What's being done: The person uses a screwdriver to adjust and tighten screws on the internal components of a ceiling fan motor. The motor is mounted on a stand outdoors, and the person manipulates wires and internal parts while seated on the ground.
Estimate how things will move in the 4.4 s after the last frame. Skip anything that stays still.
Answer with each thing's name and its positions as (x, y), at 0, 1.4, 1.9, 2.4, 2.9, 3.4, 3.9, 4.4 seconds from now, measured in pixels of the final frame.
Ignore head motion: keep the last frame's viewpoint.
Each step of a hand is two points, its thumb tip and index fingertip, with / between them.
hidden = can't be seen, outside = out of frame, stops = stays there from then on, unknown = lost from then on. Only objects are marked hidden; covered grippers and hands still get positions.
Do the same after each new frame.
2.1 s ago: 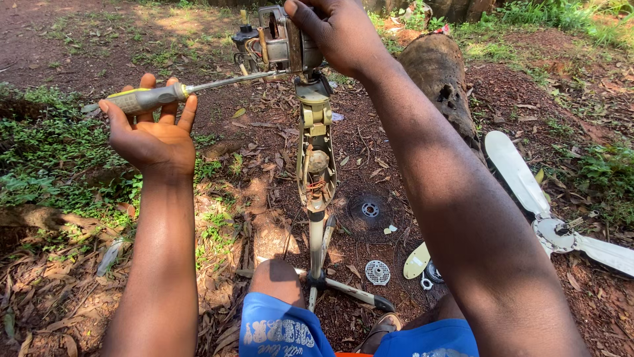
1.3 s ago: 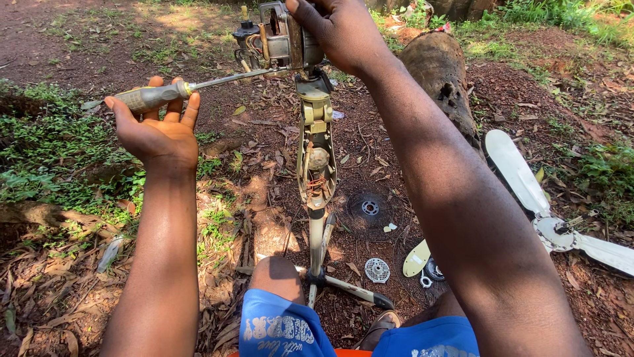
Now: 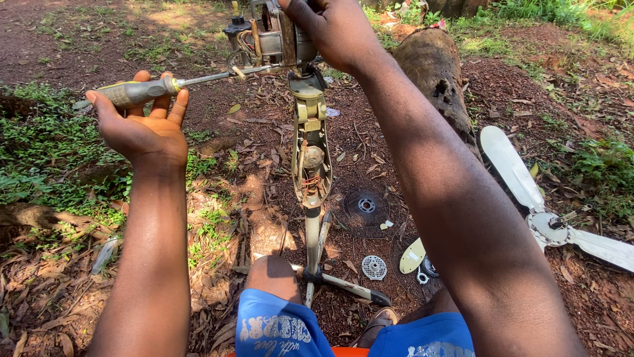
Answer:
grey and yellow screwdriver: (170, 86) (171, 86) (166, 75) (163, 67) (167, 71) (167, 76) (175, 76) (166, 74)
left hand: (87, 98)/(121, 82) (91, 97)/(120, 84) (72, 89)/(102, 65) (66, 78)/(91, 52) (76, 67)/(82, 45) (53, 68)/(70, 54) (90, 90)/(80, 70) (78, 73)/(65, 57)
right hand: (288, 3)/(289, 5) (289, 5)/(289, 9) (291, 4)/(295, 4) (292, 2)/(297, 6) (295, 5)/(298, 9) (297, 4)/(297, 10) (298, 5)/(301, 6) (302, 7)/(309, 11)

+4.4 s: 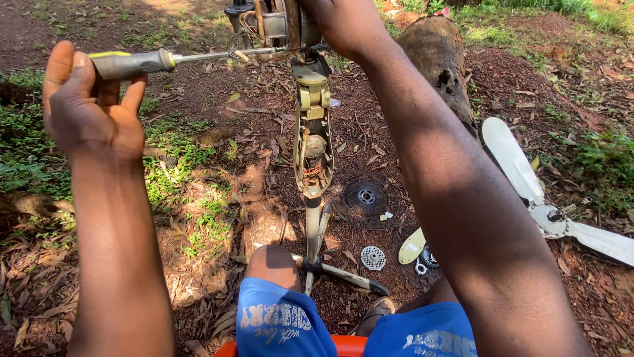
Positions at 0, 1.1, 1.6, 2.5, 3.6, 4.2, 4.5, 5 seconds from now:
grey and yellow screwdriver: (166, 60) (171, 59) (168, 58) (171, 62) (172, 65) (165, 60) (170, 60) (183, 62)
left hand: (76, 58)/(62, 41) (91, 59)/(104, 47) (72, 61)/(79, 71) (67, 68)/(84, 58) (88, 74)/(69, 56) (72, 66)/(69, 53) (68, 60)/(97, 63) (103, 57)/(122, 55)

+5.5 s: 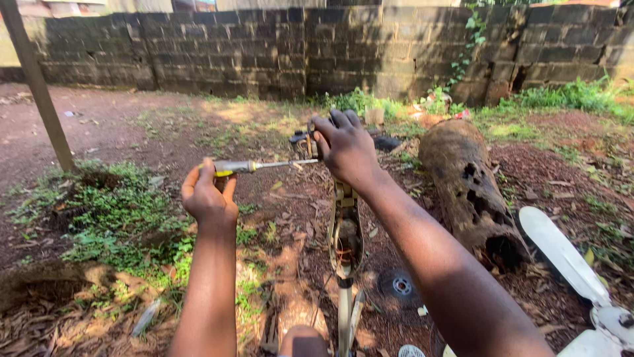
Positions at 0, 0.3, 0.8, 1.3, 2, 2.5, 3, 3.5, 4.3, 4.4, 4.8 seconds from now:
left hand: (203, 169)/(200, 170) (200, 168)/(200, 166) (200, 165)/(196, 163) (208, 171)/(202, 166) (204, 168)/(204, 167) (207, 171)/(200, 161) (213, 179)/(208, 169) (208, 171)/(203, 159) stops

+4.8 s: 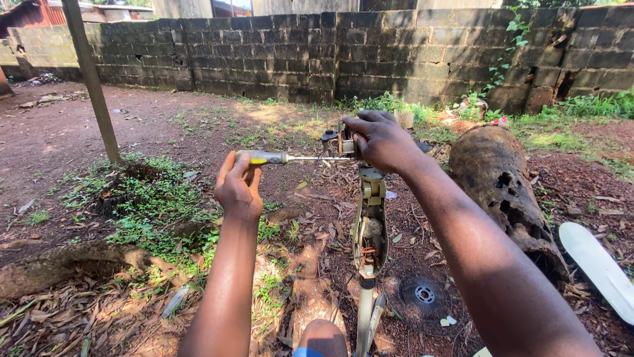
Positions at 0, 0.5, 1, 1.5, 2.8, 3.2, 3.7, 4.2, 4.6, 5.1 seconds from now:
left hand: (241, 158)/(232, 152) (242, 154)/(240, 154) (235, 160)/(231, 153) (239, 156)/(239, 157) (242, 155)/(248, 155) (238, 155)/(242, 151) (238, 153)/(241, 151) (242, 154)/(241, 153) (239, 149)/(239, 149) (237, 145)/(237, 152)

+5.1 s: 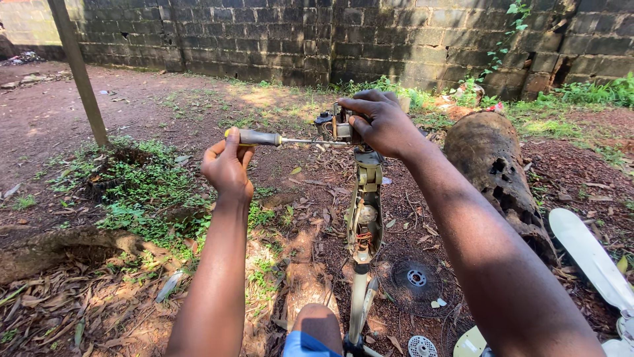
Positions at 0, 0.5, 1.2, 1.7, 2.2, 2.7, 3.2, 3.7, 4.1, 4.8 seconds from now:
grey and yellow screwdriver: (277, 140) (279, 139) (280, 147) (279, 149) (280, 156) (276, 142) (276, 141) (277, 141) (276, 142) (281, 148)
left hand: (229, 133)/(229, 140) (230, 134)/(230, 130) (233, 140)/(240, 140) (237, 137)/(246, 144) (238, 152)/(240, 148) (220, 140)/(223, 128) (233, 141)/(231, 131) (234, 144)/(232, 132) (228, 144)/(223, 135) (230, 144)/(238, 137)
right hand: (353, 122)/(341, 100) (355, 120)/(343, 99) (356, 120)/(344, 100) (355, 119)/(343, 99) (358, 113)/(357, 101) (356, 109)/(358, 98) (353, 105)/(356, 93) (357, 105)/(358, 96) (352, 110)/(356, 97) (349, 113)/(358, 103)

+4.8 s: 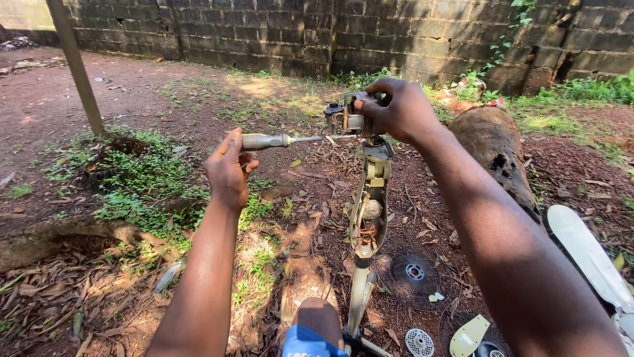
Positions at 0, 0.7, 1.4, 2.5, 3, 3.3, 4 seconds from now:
grey and yellow screwdriver: (286, 140) (283, 140) (283, 138) (289, 142) (269, 146) (270, 141) (417, 97)
left hand: (235, 135)/(243, 128) (230, 140)/(232, 129) (237, 138)/(250, 138) (244, 140)/(250, 129) (221, 144)/(224, 135) (213, 141)/(215, 132) (335, 99)/(323, 68)
right hand: (357, 105)/(366, 95) (355, 108)/(365, 96) (355, 107)/(366, 95) (361, 106)/(369, 98) (365, 113)/(367, 93) (386, 101)/(391, 73) (420, 105)/(412, 117)

